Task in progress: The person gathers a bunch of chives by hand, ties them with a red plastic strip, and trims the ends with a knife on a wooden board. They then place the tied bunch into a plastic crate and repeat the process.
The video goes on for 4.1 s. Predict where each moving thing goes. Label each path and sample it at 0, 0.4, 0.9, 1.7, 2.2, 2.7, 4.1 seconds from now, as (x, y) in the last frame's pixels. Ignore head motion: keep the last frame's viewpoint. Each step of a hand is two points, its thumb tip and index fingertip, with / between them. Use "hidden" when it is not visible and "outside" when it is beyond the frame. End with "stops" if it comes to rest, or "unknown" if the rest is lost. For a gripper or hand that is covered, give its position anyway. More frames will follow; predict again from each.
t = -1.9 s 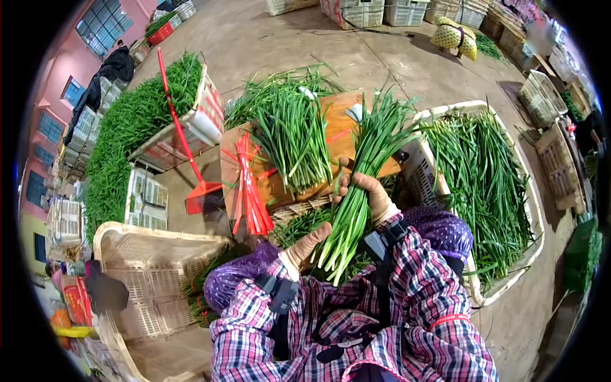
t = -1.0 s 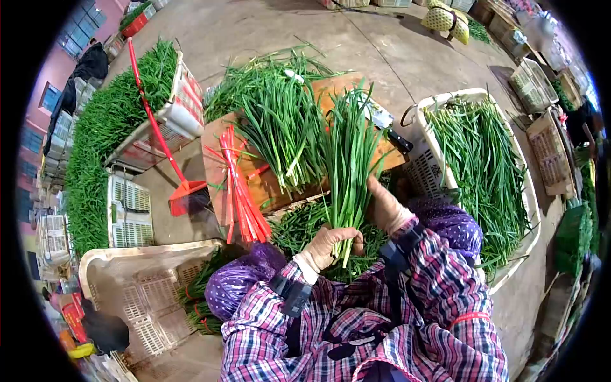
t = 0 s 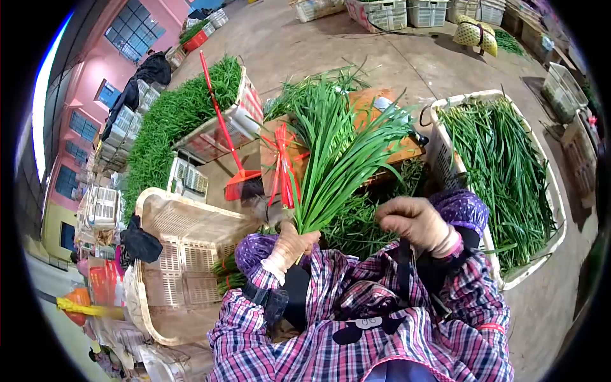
small bunch of green chives: (334, 177) (346, 187) (366, 185) (365, 185) (346, 177) (321, 186) (356, 216)
left hand: (317, 232)/(314, 232) (317, 237)/(313, 228) (328, 242)/(324, 227) (330, 245)/(327, 239) (328, 244)/(323, 243) (313, 253)/(313, 252) (314, 260)/(316, 250)
right hand: (384, 221)/(380, 214) (382, 182)/(381, 174) (351, 215)/(355, 210) (326, 233)/(323, 223) (332, 216)/(333, 213) (474, 125)/(469, 121) (392, 218)/(385, 209)

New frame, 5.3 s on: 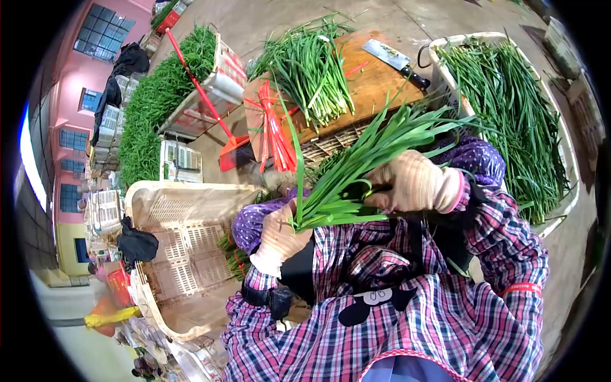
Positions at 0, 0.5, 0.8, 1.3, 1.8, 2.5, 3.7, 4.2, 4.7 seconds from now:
small bunch of green chives: (355, 170) (357, 152) (342, 145) (313, 153) (329, 134) (353, 157) (329, 181) (323, 177) (330, 180)
left hand: (312, 217)/(308, 204) (309, 213)/(310, 204) (311, 219)/(308, 210) (309, 219)/(308, 212) (311, 214)/(312, 214) (324, 229)/(326, 224) (307, 252)/(313, 242) (304, 253)/(304, 240) (310, 254)/(314, 241)
right hand: (372, 201)/(364, 185) (337, 202)/(339, 192) (327, 202)/(326, 192) (443, 70)/(431, 85) unknown

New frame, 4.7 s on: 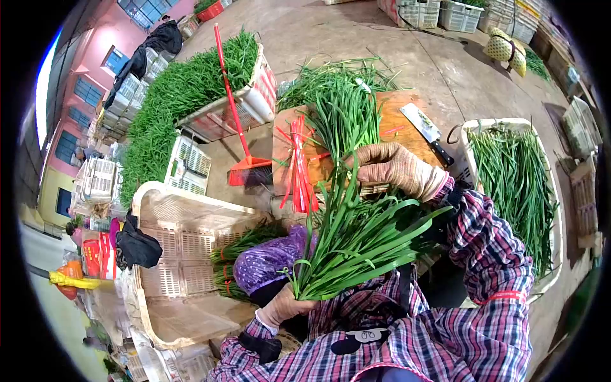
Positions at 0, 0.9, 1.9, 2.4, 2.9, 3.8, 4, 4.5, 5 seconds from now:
small bunch of green chives: (348, 241) (332, 231) (371, 189) (411, 220) (434, 179) (447, 167) (453, 165) (479, 169) (371, 72)
left hand: (318, 300)/(322, 289) (302, 295)/(303, 287) (310, 185)/(314, 169) (365, 236)/(373, 217) (300, 239)/(300, 224) (388, 205)/(393, 187) (392, 205)/(397, 195) (372, 219)/(360, 179) (367, 148)/(341, 110)
right hand: (358, 172)/(352, 168) outside (343, 259)/(315, 227) (418, 195)/(409, 188) (448, 145)/(438, 134) (450, 165)/(431, 120) (458, 163)/(439, 122) (493, 163)/(478, 127) (343, 94)/(340, 76)

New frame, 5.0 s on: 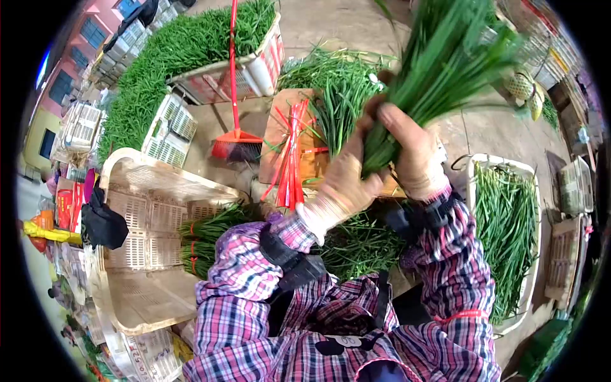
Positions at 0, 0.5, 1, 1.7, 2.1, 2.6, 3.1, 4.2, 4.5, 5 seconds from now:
small bunch of green chives: (420, 86) (349, 131) hidden hidden hidden hidden hidden hidden hidden hidden
red plastic strip: (317, 150) (317, 150) (317, 150) (317, 150) (317, 150) (317, 150) (317, 150) (321, 142) (319, 142) (395, 141)
left hand: (386, 166)/(367, 116) (345, 140)/(342, 140) (343, 134)/(337, 142) (342, 140)/(334, 150) (342, 137)/(331, 152) (345, 146)/(339, 155) (308, 159)/(304, 159) (327, 143)/(325, 151) (325, 144)/(322, 152) (321, 144)/(323, 150)
right hand: (388, 105)/(383, 78) (358, 103)/(369, 92) (372, 112)/(365, 103) (341, 124)/(334, 113) (342, 227)/(328, 214) (333, 127)/(329, 121) (335, 137)/(334, 136) (333, 138)/(329, 132) (371, 104)/(369, 97) (401, 142)/(402, 136)

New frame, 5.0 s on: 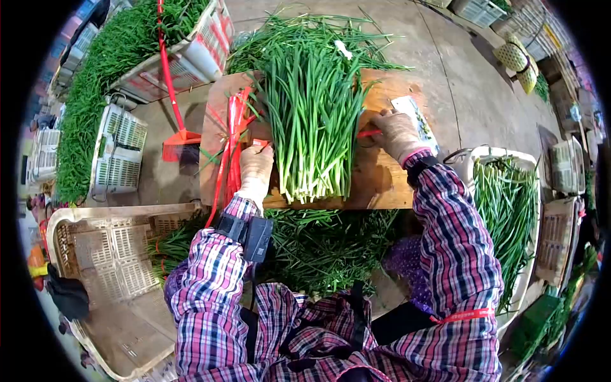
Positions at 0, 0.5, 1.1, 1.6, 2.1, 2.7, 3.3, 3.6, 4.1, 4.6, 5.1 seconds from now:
large bunch of green chives: (311, 126) (311, 126) (311, 126) (311, 126) (311, 126) (311, 126) (303, 125) (294, 124) (299, 120) (342, 135) (350, 153)
red plastic strip: (368, 134) (368, 137) (369, 138) (367, 142) (369, 140) (365, 150) (346, 144) (286, 156) (280, 169) (268, 144) (294, 177)
left hand: (269, 141)/(273, 147) (268, 139)/(275, 140) (263, 143)/(271, 139) (264, 141)/(273, 136) (263, 140)/(272, 139) (266, 140)/(273, 140) (269, 142)/(273, 139) (263, 142)/(262, 143) (252, 144)/(251, 150) (280, 132)/(275, 135) (289, 146)/(292, 148)
right hand: (376, 130)/(378, 121) (386, 132)/(387, 130) (390, 132)/(389, 128) (383, 142)/(386, 135) (373, 145)/(369, 136) (372, 145)/(371, 147) (344, 151)/(341, 150) (294, 165)/(295, 159) (280, 171)/(284, 167) (283, 196)/(278, 188) (291, 174)/(292, 167)

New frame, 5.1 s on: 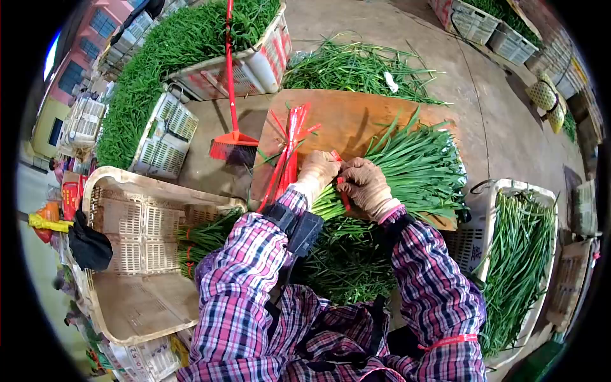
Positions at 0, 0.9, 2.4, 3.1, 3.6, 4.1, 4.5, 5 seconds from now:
large bunch of green chives: (391, 174) (403, 176) (406, 168) (414, 172) (419, 170) (416, 175) (401, 185) (402, 186)
red plastic strip: (342, 186) (341, 184) (352, 188) (353, 207) stops
left hand: (338, 161)/(340, 164) (335, 164)/(336, 161) (347, 179)/(346, 177) (352, 191)/(351, 186) (370, 215)/(374, 203) (367, 198)/(365, 189) (343, 188)/(343, 182) (354, 194)/(346, 194)
right hand: (340, 183)/(341, 178) (344, 177)/(348, 175) (349, 171)/(351, 165) (346, 175)/(339, 170) (340, 190)/(334, 181) (334, 165)/(331, 161) (347, 220)/(349, 217) (355, 207)/(359, 210)

